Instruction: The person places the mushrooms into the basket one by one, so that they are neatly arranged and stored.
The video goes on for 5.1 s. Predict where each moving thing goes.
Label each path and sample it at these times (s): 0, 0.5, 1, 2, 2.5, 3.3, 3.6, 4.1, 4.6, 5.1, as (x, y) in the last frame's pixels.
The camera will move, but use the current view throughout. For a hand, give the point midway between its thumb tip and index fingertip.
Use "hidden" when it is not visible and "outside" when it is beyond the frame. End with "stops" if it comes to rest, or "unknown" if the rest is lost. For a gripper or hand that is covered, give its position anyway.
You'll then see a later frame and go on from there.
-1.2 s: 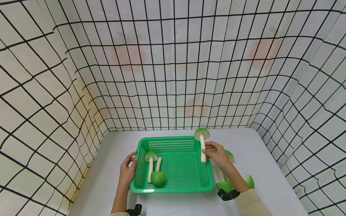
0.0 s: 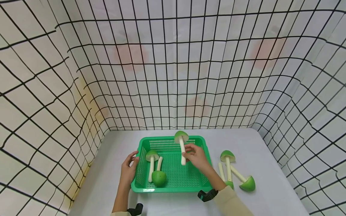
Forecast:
green-capped mushroom with white stem: (182, 146) (178, 149) (172, 152) (168, 162) stops
right hand: (185, 150) (181, 152) (175, 156) (171, 166) (170, 167) (173, 165) (177, 164) (184, 160) (194, 153) (203, 151)

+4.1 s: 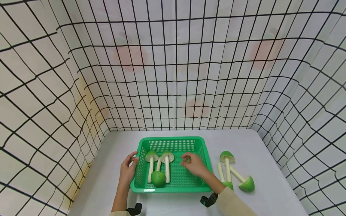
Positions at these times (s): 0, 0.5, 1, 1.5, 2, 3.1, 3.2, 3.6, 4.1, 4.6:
right hand: (183, 160) (193, 153) (202, 152) (211, 151) (218, 152) (232, 160) (234, 162) (239, 166) (240, 168) (244, 166)

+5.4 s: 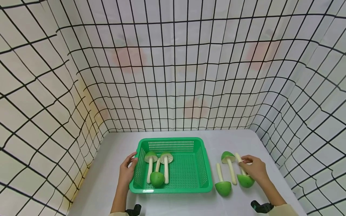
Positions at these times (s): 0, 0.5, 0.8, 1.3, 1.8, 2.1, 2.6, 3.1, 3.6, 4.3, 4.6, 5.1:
green-capped mushroom with white stem: (244, 173) (238, 168) (235, 164) (230, 159) (221, 155) (217, 153) (211, 150) (205, 151) (199, 152) (193, 155) (189, 157) (182, 164)
right hand: (242, 160) (238, 155) (235, 152) (230, 147) (222, 143) (218, 142) (212, 140) (206, 140) (200, 141) (193, 144) (189, 146) (182, 154)

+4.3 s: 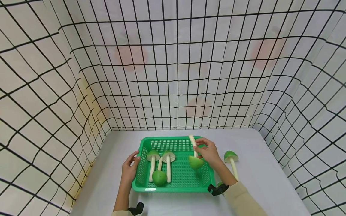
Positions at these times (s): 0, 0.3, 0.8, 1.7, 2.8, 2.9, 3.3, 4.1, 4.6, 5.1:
green-capped mushroom with white stem: (196, 154) (192, 156) (184, 164) (180, 172) (176, 173) stops
right hand: (196, 143) (192, 146) (185, 153) (180, 161) (177, 164) (177, 164) (177, 163) (184, 160) (187, 159) (192, 153)

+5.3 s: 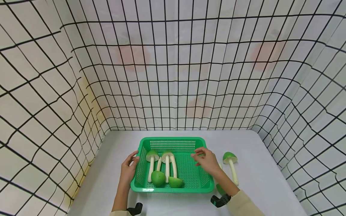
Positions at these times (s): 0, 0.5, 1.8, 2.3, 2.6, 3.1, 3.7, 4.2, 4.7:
right hand: (195, 152) (206, 151) (232, 156) (235, 163) (235, 165) (234, 167) (235, 168) (235, 164) (234, 160)

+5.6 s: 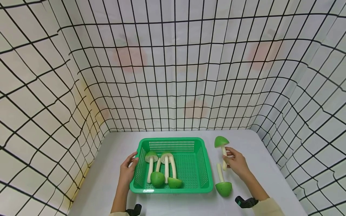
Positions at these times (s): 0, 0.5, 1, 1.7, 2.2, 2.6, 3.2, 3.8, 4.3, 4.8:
green-capped mushroom with white stem: (224, 151) (218, 147) (212, 145) (202, 145) (194, 148) (188, 151) (185, 156) (182, 160) stops
right hand: (225, 152) (219, 148) (213, 146) (203, 145) (195, 148) (189, 152) (187, 157) (184, 161) stops

